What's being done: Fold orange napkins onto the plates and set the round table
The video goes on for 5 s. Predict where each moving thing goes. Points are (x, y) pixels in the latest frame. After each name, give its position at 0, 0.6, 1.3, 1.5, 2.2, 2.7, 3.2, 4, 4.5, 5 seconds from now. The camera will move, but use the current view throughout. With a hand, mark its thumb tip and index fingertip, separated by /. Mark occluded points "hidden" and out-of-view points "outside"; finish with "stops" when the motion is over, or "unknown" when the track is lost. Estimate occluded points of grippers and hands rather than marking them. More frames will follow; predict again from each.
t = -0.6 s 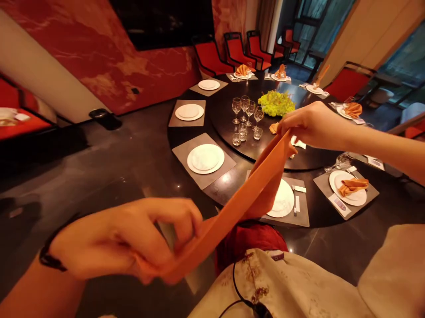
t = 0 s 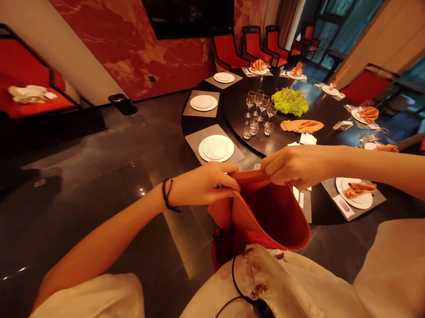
orange cloth napkin: (262, 212) (262, 158) (264, 177) (238, 174) (222, 136) (217, 120) (211, 130) (222, 158) (226, 163) (226, 162)
left hand: (240, 193)/(235, 193) (244, 177)/(228, 188) (263, 165)/(262, 167) (251, 160)/(244, 163) (199, 126)/(193, 130) (192, 89)/(191, 93) (201, 147)/(203, 149) (218, 180)/(216, 178) stops
right hand: (272, 183)/(289, 188) (295, 124)/(295, 132) (307, 144)/(322, 144) (295, 142)/(298, 140) (260, 96)/(259, 95) (231, 86)/(232, 83) (235, 134)/(231, 134) (242, 169)/(245, 168) (204, 139)/(206, 139) (202, 142)/(206, 141)

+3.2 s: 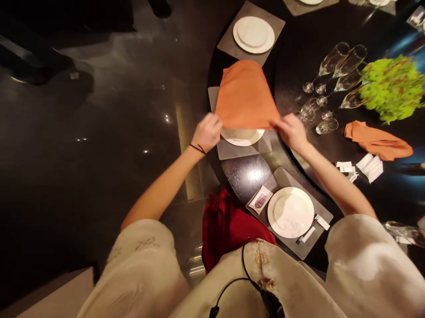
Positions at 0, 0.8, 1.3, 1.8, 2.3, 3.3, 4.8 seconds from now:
orange cloth napkin: (246, 97) (243, 137) (245, 141) (245, 140) (245, 138) (244, 143) (243, 153)
stacked white plates: (242, 133) (242, 133) (242, 133) (227, 95) (230, 104) (240, 121) (240, 121)
left hand: (219, 128)/(222, 132) (227, 167)/(227, 163) (228, 168)/(229, 165) (228, 167)/(229, 165) (226, 167)/(225, 163) (227, 176)/(234, 173) (224, 166)/(226, 167)
right hand: (276, 128)/(270, 126) (261, 167)/(264, 167) (232, 105)/(235, 105) (229, 108)/(234, 108) (231, 103)/(233, 105) (262, 176)/(254, 174) (261, 168)/(256, 167)

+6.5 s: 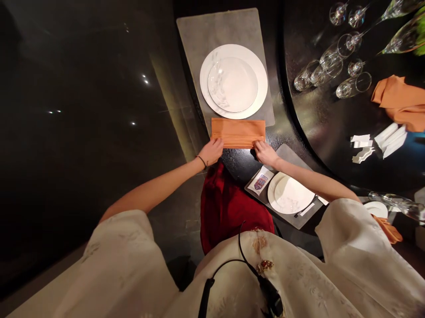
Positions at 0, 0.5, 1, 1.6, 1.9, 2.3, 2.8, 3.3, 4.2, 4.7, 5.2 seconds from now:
orange cloth napkin: (238, 133) (239, 132) (238, 133) (244, 149) (240, 134) (247, 145) (250, 155) (247, 154) (244, 142) (230, 143) (226, 144)
left hand: (221, 153)/(226, 145) (235, 145)/(232, 139) (238, 144)/(234, 137) (243, 141)/(242, 141) (242, 132)/(235, 129) (243, 148)/(241, 138) (239, 159)/(241, 154) (240, 157)/(240, 157) (236, 147)/(240, 145) (225, 148)/(226, 148) (223, 147)/(223, 148)
right hand: (256, 152)/(252, 146) (244, 149)/(244, 141) (244, 143)/(244, 141) (245, 139)/(245, 140) (243, 148)/(236, 139) (253, 142)/(251, 129) (257, 145)/(253, 147) (256, 149)/(255, 150) (255, 136)/(250, 137) (235, 149)/(229, 138) (226, 153)/(218, 150)

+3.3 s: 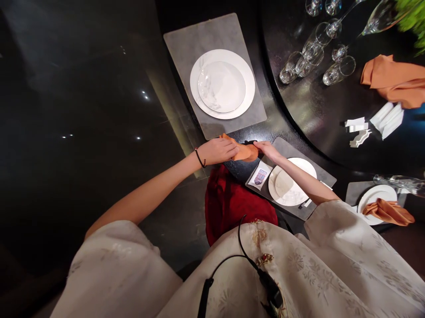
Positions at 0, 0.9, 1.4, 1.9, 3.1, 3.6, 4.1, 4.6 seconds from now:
orange cloth napkin: (242, 150) (240, 139) (227, 142) (224, 143) (226, 146) (293, 182) (298, 194) (297, 196)
left hand: (235, 153)/(235, 153) (232, 146)/(236, 143) (221, 147)/(222, 147) (220, 147)/(220, 148) (223, 150)/(215, 143) (284, 185)/(279, 174) (290, 180)/(293, 183) (288, 184)/(286, 185)
right hand: (250, 144)/(250, 145) (248, 132)/(244, 134) (231, 148)/(225, 137) (224, 153)/(215, 150) (243, 162)/(238, 161) (284, 181)/(285, 175) (285, 185)/(289, 184) (277, 191)/(287, 192)

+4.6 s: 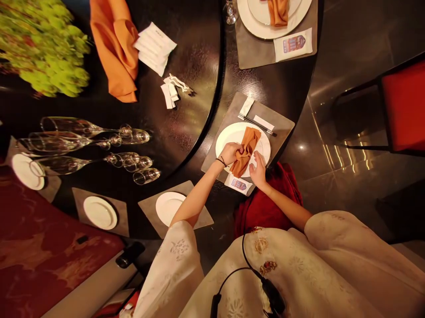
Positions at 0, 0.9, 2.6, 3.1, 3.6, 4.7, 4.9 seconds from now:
tall stemmed wine glass: hidden hidden (25, 173) (48, 161) outside (164, 140) (186, 132)
small clear glass: (134, 135) (134, 135) (134, 135) (134, 135) (135, 133) (215, 109) (212, 109)
large black lazy Susan: (83, 71) (83, 71) (83, 71) (83, 71) (83, 71) (83, 71) (64, 63)
left hand: (239, 154)/(241, 155) (240, 168)/(236, 158) (154, 178)/(149, 177) (70, 150)/(77, 151) (59, 180)/(66, 184) unknown
right hand: (249, 163)/(252, 150) (249, 157)/(245, 156) (265, 145)/(265, 137) (148, 134)/(148, 118) (146, 139)/(147, 124) (232, 116)/(224, 98) (225, 91)/(216, 77)

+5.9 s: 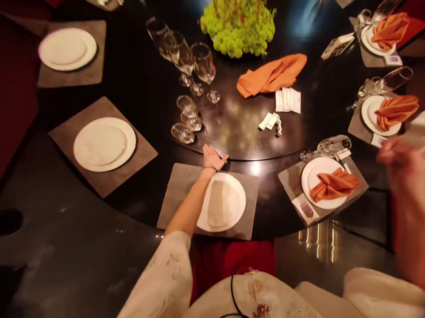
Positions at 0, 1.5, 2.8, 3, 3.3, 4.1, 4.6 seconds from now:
white ceramic chopstick rest: hidden (254, 185) (248, 192) stops
small white paper sachet: hidden hidden hidden (247, 122) (243, 124) (245, 212) (245, 212)
stacked white plates: (219, 202) (206, 199) stops
large black lazy Susan: (239, 53) (227, 74) stops
left hand: (229, 154)/(211, 146) (187, 200)/(183, 195) (239, 193)/(244, 189) (240, 194)/(244, 190) (240, 195)/(244, 189) (242, 193)/(245, 189) (240, 194)/(244, 186)

